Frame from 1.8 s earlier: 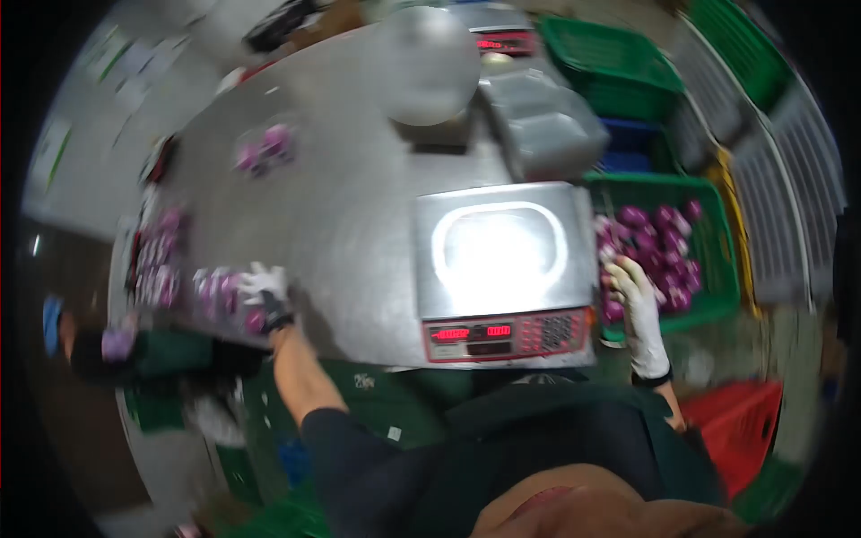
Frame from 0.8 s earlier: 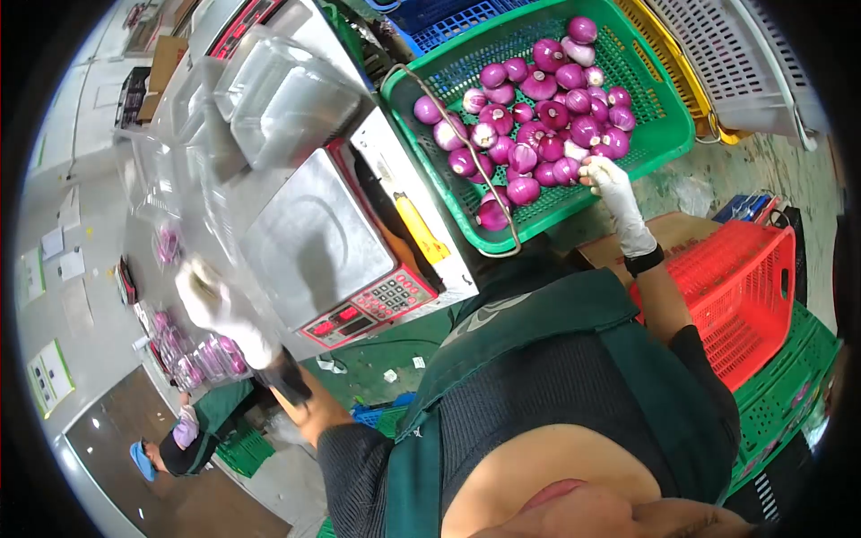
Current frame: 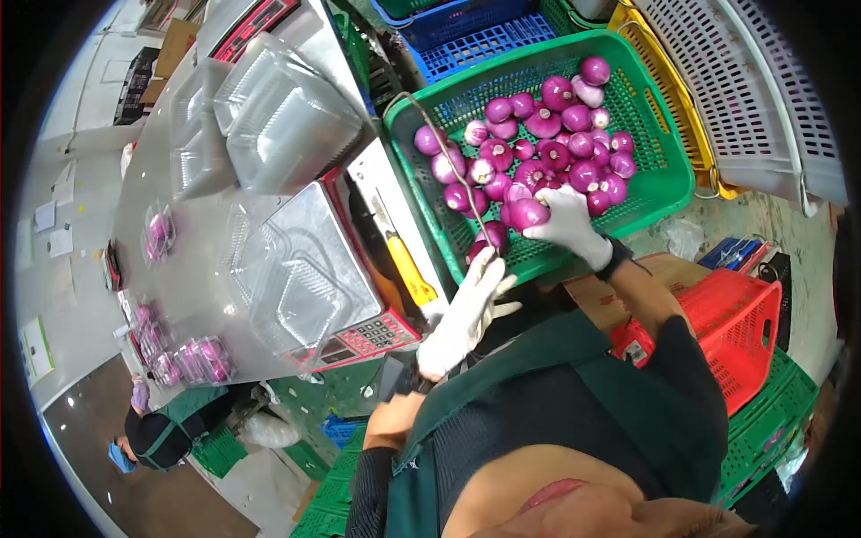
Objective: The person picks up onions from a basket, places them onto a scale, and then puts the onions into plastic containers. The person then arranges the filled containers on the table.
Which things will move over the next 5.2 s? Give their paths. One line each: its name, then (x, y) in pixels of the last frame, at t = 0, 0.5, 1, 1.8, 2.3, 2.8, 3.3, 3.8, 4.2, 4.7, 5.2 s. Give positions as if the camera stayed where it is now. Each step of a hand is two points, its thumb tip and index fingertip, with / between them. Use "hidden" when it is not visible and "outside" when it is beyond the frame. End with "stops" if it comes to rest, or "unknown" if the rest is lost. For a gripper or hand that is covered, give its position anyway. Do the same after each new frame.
clear plastic clamshell container: (289, 289) (289, 289) (289, 289) (289, 289) (281, 313) (231, 353) (229, 364) stops
clear plastic clamshell container: hidden hidden hidden hidden hidden hidden hidden (237, 112) (272, 274) (272, 282) (272, 282)
red onion: (529, 215) (488, 280) (429, 331) (256, 359) (261, 345) (227, 370) stops
red onion: hidden (553, 149) (524, 166) (288, 293) (268, 322) (218, 360) stops
red onion: hidden hidden hidden hidden hidden hidden hidden hidden hidden (592, 179) (564, 175)
left hand: (491, 263)/(497, 255) (494, 298)/(472, 249) (406, 368)/(402, 297) (208, 395)/(207, 376) (249, 383)/(232, 363) (235, 399)/(239, 399) (183, 307)/(188, 288) (215, 148)/(224, 148) (267, 355)/(258, 353) (485, 275)/(489, 260) (525, 170)/(533, 176)
right hand: (529, 235)/(537, 205) (551, 155)/(546, 142) (548, 166)/(509, 138) (324, 265)/(321, 244) (325, 302)/(335, 313) (279, 330)/(281, 305) (381, 279)/(384, 259) (469, 323)/(475, 302) (478, 316)/(483, 303) (573, 178)/(598, 168) (580, 170)/(566, 159)

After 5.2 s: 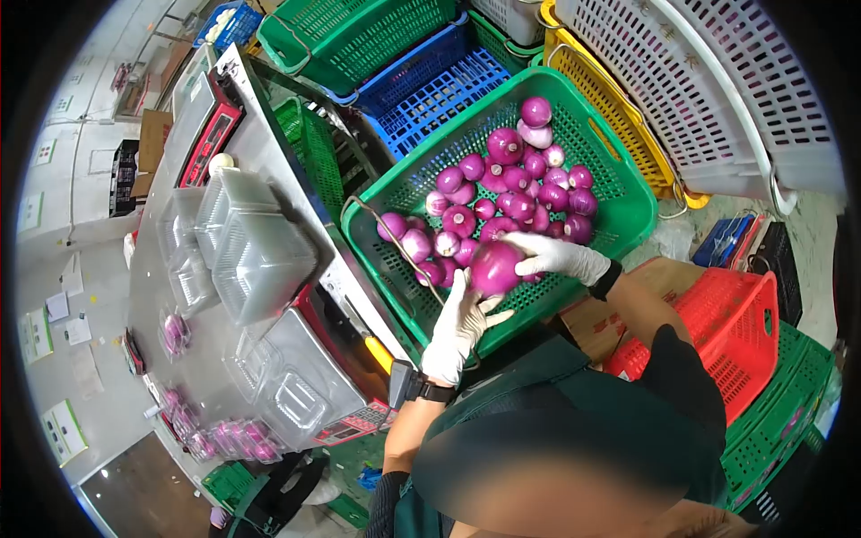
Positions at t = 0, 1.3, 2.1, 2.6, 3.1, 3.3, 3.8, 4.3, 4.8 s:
clear plastic clamshell container: (282, 386) (282, 386) (292, 395) (211, 378) (212, 398) stops
clear plastic clamshell container: hidden hidden hidden hidden hidden (243, 257) (203, 257) (277, 385) (277, 385)
red onion: (495, 268) (283, 423) (286, 414) (209, 391) (215, 409) stops
red onion: hidden (279, 405) (285, 389) (213, 372) (203, 394) stops
large red onion: hidden hidden hidden hidden hidden hidden (486, 200) (486, 200) (494, 144)
left hand: (455, 275)/(473, 267) (294, 446)/(259, 431) (297, 445)/(297, 438) (208, 417)/(211, 417) (194, 380)/(197, 367) (223, 326)/(221, 310) (203, 312)/(209, 309) (302, 448)/(285, 446) (311, 423)/(289, 419)
right hand: (514, 254)/(502, 241) (288, 434)/(251, 418) (316, 419)/(325, 423) (273, 429)/(272, 408) (339, 421)/(343, 398) (364, 420)/(369, 395) (473, 375)/(471, 357) (475, 322)/(474, 321) (484, 151)/(520, 133)

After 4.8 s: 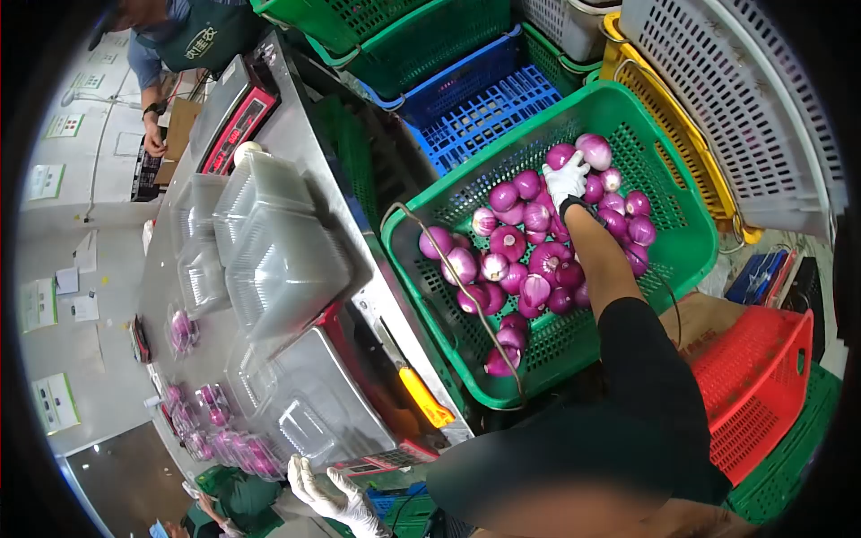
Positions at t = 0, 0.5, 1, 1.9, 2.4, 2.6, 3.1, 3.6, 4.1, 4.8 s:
clear plastic clamshell container: (289, 410) (289, 410) (289, 410) (283, 456) (280, 463) (236, 460) (218, 416) (202, 420) stops
large red onion: (561, 159) (466, 361) (256, 504) (253, 512) (259, 504) (230, 493) (211, 418) (202, 420) stops
left hand: (329, 468)/(303, 460) (418, 488)/(372, 462) (299, 473)/(261, 454) (239, 473)/(239, 463) (277, 471)/(285, 473) (229, 464)/(233, 466) (233, 417)/(232, 409) (189, 345)/(173, 345) (219, 381)/(201, 378) (222, 407)/(214, 398)
right hand: (545, 167)/(584, 150) (530, 301)/(480, 284) (317, 447)/(320, 412) (315, 454)/(339, 466) (323, 453)/(332, 452) (296, 479)/(296, 456) (330, 444)/(330, 435) (367, 428)/(367, 407) (366, 415)/(370, 396) (365, 416)/(371, 398)

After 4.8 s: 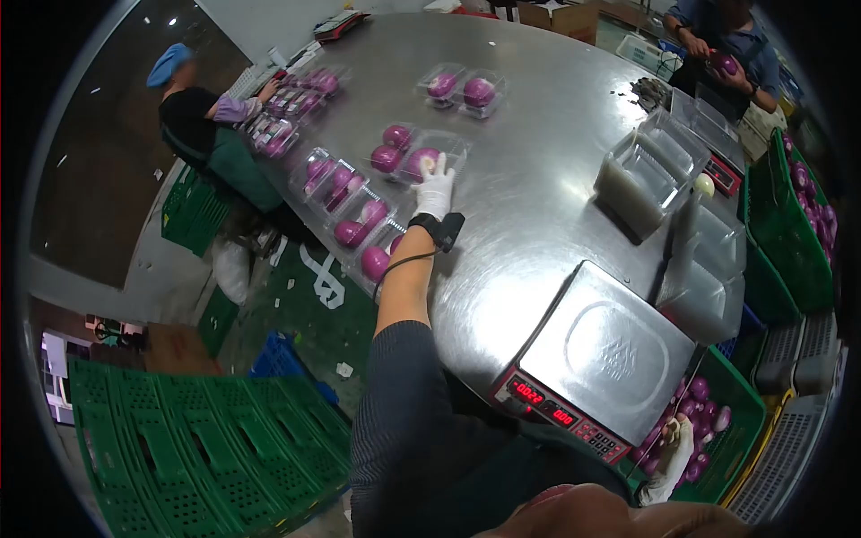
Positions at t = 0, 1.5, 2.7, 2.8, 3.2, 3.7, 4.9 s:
clear plastic clamshell container: (433, 159) (412, 160) stops
clear plastic clamshell container: hidden (615, 346) (608, 354) (608, 354) (608, 354) (608, 354) (611, 321)
large pale purple onion: (723, 418) (723, 418) (723, 418) (724, 417) (725, 420) (702, 436) (608, 365)
left hand: (446, 186)/(451, 172) (600, 415)/(615, 409) (697, 447)/(693, 443) (697, 446)/(694, 443) (691, 449)/(692, 444) (712, 473)/(728, 427) (575, 266)/(590, 276)
right hand: (688, 423)/(681, 414) (694, 480)/(692, 474) (712, 400)/(720, 400) (724, 408)/(736, 408) (730, 421)/(738, 422) (727, 461)/(731, 431) (656, 417)/(622, 428)

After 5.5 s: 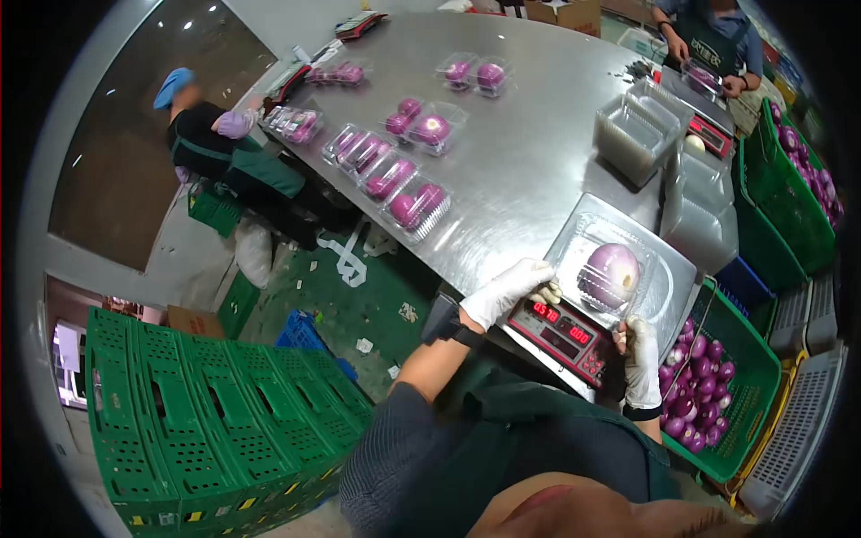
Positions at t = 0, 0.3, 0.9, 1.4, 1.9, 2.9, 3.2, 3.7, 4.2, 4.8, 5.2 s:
clear plastic clamshell container: (609, 278) (556, 179) (464, 146) stops
clear plastic clamshell container: hidden hidden hidden (691, 186) (615, 271) stops
large pale purple onion: (611, 274) (557, 174) (463, 144) stops
red onion: hidden hidden hidden (744, 439) (742, 431) (753, 412) (720, 412) (704, 391) (621, 284) (618, 278) (610, 276)
red onion: hidden hidden hidden hidden hidden (728, 447) (703, 436) (741, 395) (637, 279) stops
left hand: (551, 275)/(556, 286) (507, 178)/(512, 183) (636, 159)/(642, 156) (705, 201)/(699, 205) (618, 319)/(625, 304) (745, 408)/(735, 393) (718, 410)/(702, 387) (707, 384)/(701, 342) (624, 309)/(638, 256) (601, 219)/(616, 206) (582, 291)/(586, 304)
right hand: (632, 316)/(618, 323) (672, 291)/(656, 279) (680, 398)/(673, 393) (687, 432)/(684, 428) (737, 424)/(732, 428) (735, 421)/(733, 423) (694, 445)/(703, 432) (739, 401)/(747, 387) (630, 297)/(648, 252) (697, 311)/(660, 332) (673, 307)/(658, 318)

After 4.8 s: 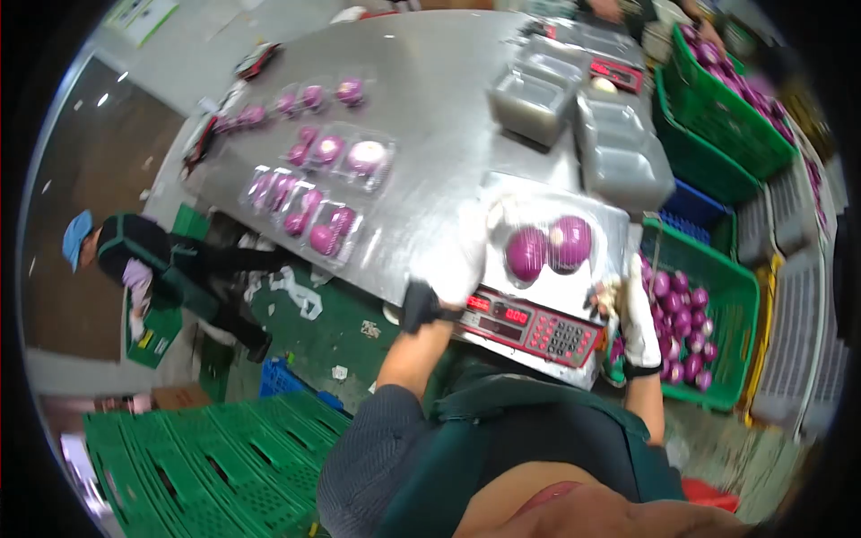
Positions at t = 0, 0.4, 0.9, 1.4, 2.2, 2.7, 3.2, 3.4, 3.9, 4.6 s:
clear plastic clamshell container: (334, 230) (334, 230) (334, 230) (334, 230) (309, 227) (312, 214) stops
clear plastic clamshell container: (545, 242) (544, 239) (397, 169) (400, 162) (328, 154) stops
clear plastic clamshell container: hidden hidden hidden hidden hidden (634, 160) (605, 116) (558, 219) (545, 241) (545, 241)
red onion: (324, 238) (324, 238) (324, 238) (324, 238) (303, 233) hidden hidden hidden hidden hidden
red onion: (527, 253) (521, 252) (378, 182) (380, 172) (308, 156) hidden hidden hidden hidden hidden
red onion: (570, 241) (562, 242) (391, 157) (389, 145) (317, 140) hidden hidden hidden hidden hidden
red onion: hidden hidden hidden hidden hidden hidden (692, 366) (692, 366) (670, 348) (669, 340)
left hand: (490, 199)/(507, 180) (497, 275)/(506, 287) (399, 187)/(409, 189) (404, 160)/(411, 137) (335, 203)/(327, 185) (637, 177)/(642, 170) (614, 128)/(605, 128) (557, 222)/(553, 218) (666, 319)/(665, 310) (681, 313)/(678, 324)
right hand: (634, 259)/(600, 290) (604, 262)/(591, 278) (592, 254)/(570, 251) (606, 257)/(591, 254) (614, 270)/(606, 266) (647, 346)/(644, 341) (687, 375)/(679, 374) (699, 378)/(693, 380) (670, 344)/(675, 337) (687, 311)/(680, 313)

